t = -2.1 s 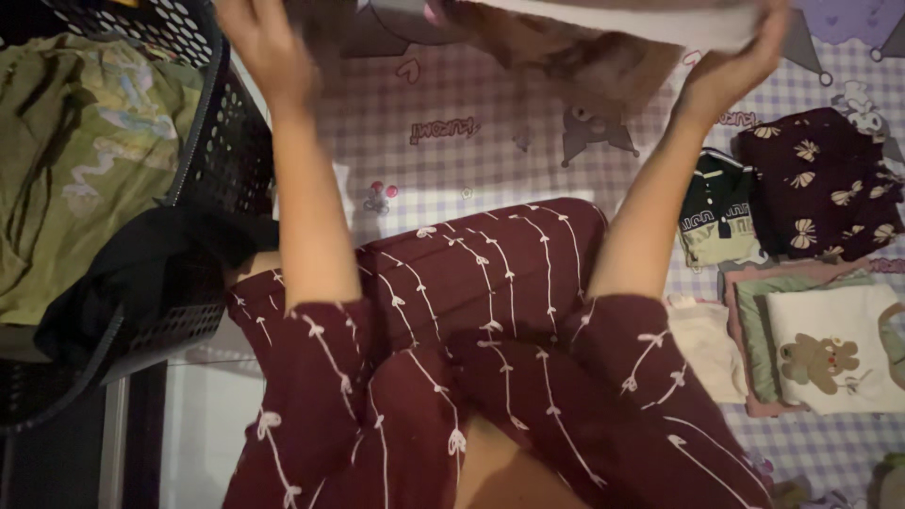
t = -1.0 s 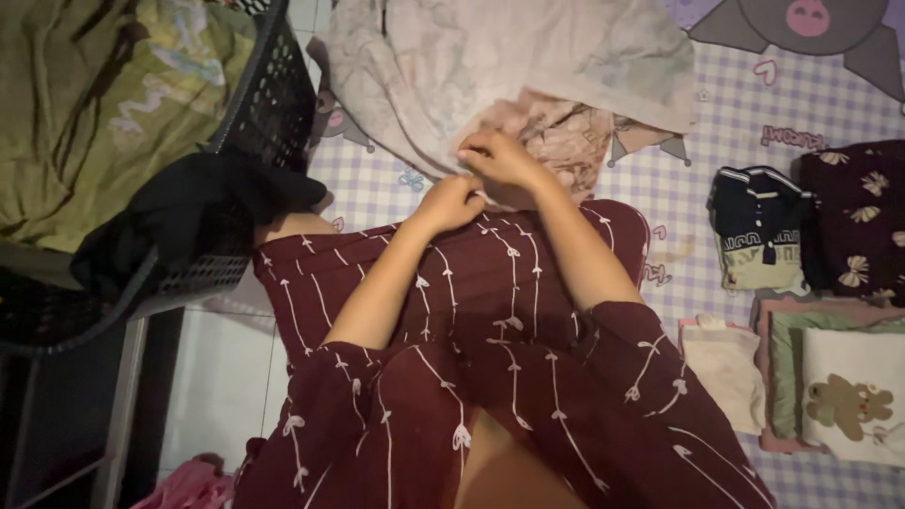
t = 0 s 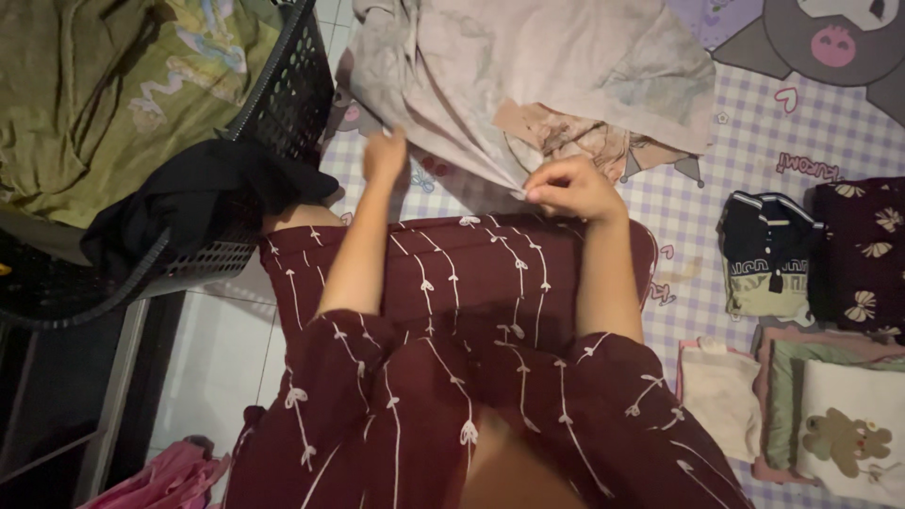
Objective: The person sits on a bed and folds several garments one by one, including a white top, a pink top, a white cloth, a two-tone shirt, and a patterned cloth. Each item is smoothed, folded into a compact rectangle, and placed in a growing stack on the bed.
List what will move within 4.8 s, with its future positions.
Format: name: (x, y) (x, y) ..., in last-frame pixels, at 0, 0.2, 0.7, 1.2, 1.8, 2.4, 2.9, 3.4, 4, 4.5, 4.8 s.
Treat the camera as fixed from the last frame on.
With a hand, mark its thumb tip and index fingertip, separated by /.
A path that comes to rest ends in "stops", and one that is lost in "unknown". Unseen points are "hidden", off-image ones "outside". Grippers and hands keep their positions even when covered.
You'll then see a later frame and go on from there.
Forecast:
pink floral patterned cloth: (523, 88) (523, 92) (552, 93) (541, 105) (538, 109) (539, 105) (540, 106) (543, 105) stops
left hand: (403, 124)/(390, 138) (400, 121)/(442, 132) unknown
right hand: (532, 198)/(528, 194) (536, 216)/(531, 212) (489, 246)/(485, 246) (481, 262)/(475, 266) (449, 118)/(457, 117) (503, 65)/(498, 63) (518, 72)/(508, 62) (516, 80)/(506, 75) (533, 73)/(518, 62) (524, 81)/(505, 93) (518, 87)/(505, 84)

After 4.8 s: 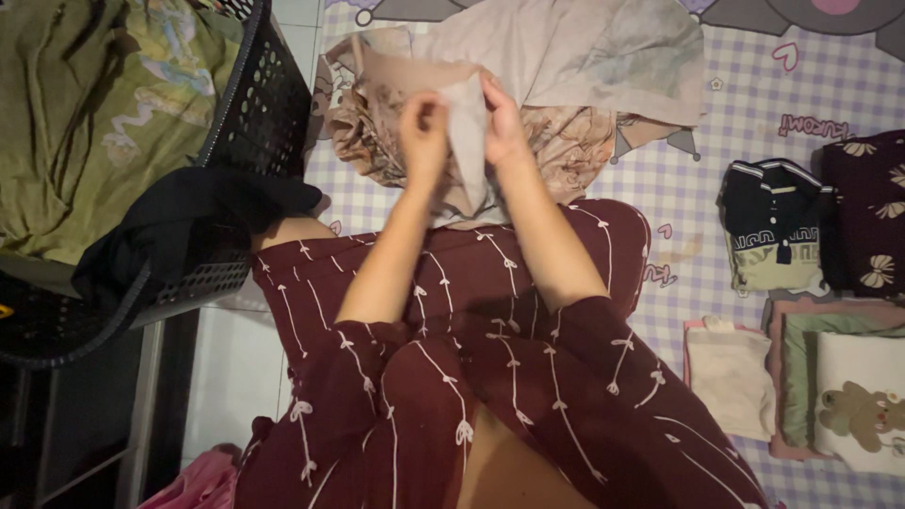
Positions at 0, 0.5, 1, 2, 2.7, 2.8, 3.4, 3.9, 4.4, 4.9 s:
pink floral patterned cloth: (520, 92) (508, 94) (503, 89) (504, 91) (507, 92) (507, 93) (506, 98) (495, 94) (506, 120) (518, 134)
left hand: (437, 104)/(435, 102) (423, 110)/(423, 104) (464, 142)/(462, 139) (471, 133)/(462, 101) (461, 125)/(452, 98) (463, 124)/(452, 98) (418, 75)/(414, 44) outside outside (461, 50)/(467, 32)
right hand: (489, 79)/(475, 78) (496, 114)/(501, 115) (509, 126)/(506, 117) (480, 121)/(477, 112) (467, 115)/(468, 112) (466, 115)/(466, 112) (436, 214)/(439, 191) (606, 192)/(609, 199) (561, 203)/(562, 204) (458, 109)/(482, 73)

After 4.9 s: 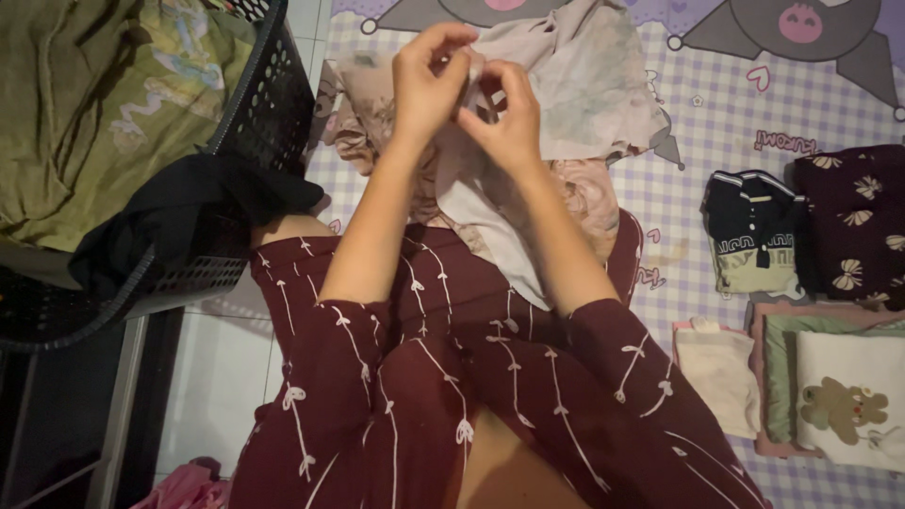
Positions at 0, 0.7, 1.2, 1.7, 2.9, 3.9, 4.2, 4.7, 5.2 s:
pink floral patterned cloth: (516, 134) (521, 133) (515, 124) (473, 76) (447, 128) (547, 141) (485, 163) (485, 244) outside
left hand: (462, 53)/(468, 35) (464, 100)/(484, 71) (458, 164)/(476, 161) (436, 184)/(458, 179) (427, 139)/(436, 129) (166, 108)/(155, 95) (318, 81)/(304, 63) (457, 190)/(460, 184) outside
right hand: (458, 108)/(483, 75) (489, 105)/(487, 98) (641, 104)/(641, 100) unknown

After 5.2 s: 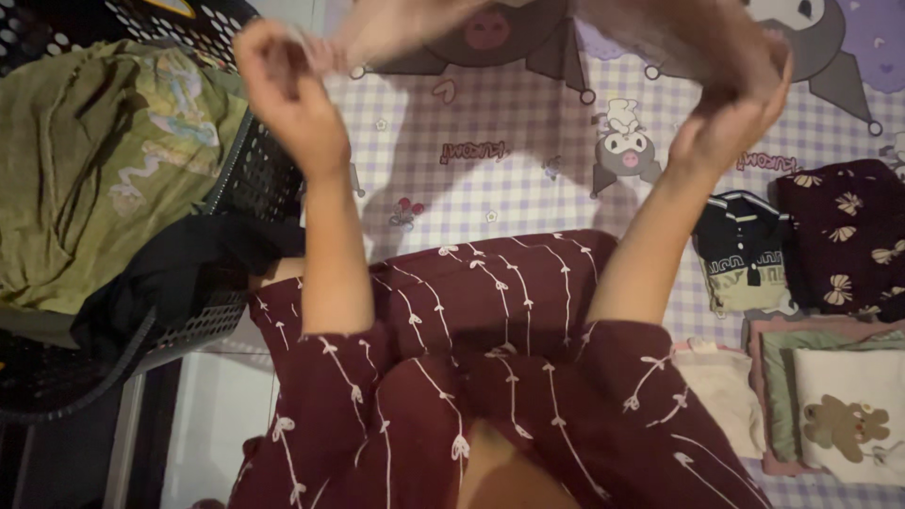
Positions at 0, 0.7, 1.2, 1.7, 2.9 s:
pink floral patterned cloth: (594, 17) (473, 188) (480, 54) (488, 128) (494, 146)
left hand: (314, 59)/(296, 45) (360, 172)/(364, 160) (237, 53)/(189, 4) (335, 174)/(338, 166) (330, 219)/(347, 208)
right hand: (753, 74)/(768, 48) (643, 168)/(639, 170) (711, 58)/(711, 40) (700, 195)/(686, 163) (674, 226)/(661, 218)

